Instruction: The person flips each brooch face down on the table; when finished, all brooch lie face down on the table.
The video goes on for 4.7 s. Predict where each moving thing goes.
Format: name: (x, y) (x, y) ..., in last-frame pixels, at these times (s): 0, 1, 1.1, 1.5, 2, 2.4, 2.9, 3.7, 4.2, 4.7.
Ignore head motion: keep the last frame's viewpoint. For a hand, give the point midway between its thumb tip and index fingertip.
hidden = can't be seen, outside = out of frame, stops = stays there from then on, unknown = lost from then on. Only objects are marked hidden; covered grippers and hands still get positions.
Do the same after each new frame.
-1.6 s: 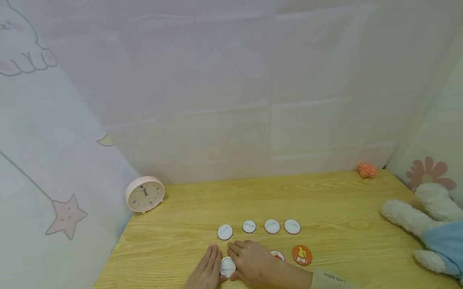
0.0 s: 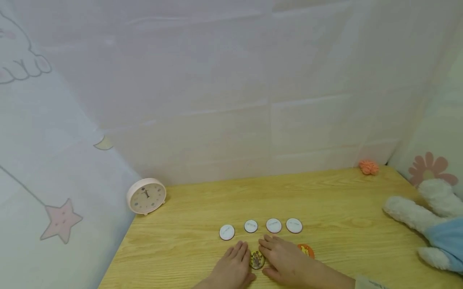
left hand: (247, 263) (250, 259) (250, 260) (249, 258) (250, 257) (250, 256) (250, 257) (250, 258) (251, 259) (257, 259)

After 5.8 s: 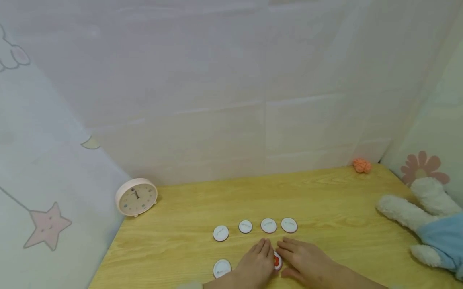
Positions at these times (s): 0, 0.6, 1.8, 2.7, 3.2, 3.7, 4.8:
round white brooch with red flower: (276, 261) (277, 262) (279, 261) (277, 255) (278, 259) (280, 259) (285, 260)
left hand: (269, 260) (268, 260) (268, 260) (265, 254) (264, 253) (266, 256) (279, 257)
right hand: (272, 260) (273, 260) (273, 260) (272, 254) (274, 250) (272, 258) (285, 259)

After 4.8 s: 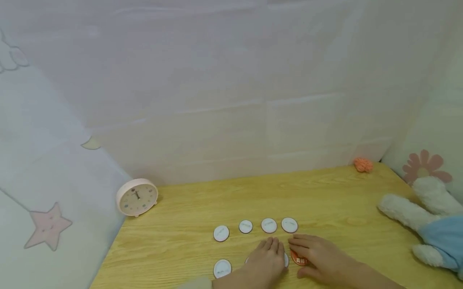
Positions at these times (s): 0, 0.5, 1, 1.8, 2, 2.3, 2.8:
left hand: (279, 257) (295, 257) (295, 257) (293, 253) stops
right hand: (285, 259) (295, 255) (295, 257) (295, 252) (297, 252) (297, 249) (299, 255)

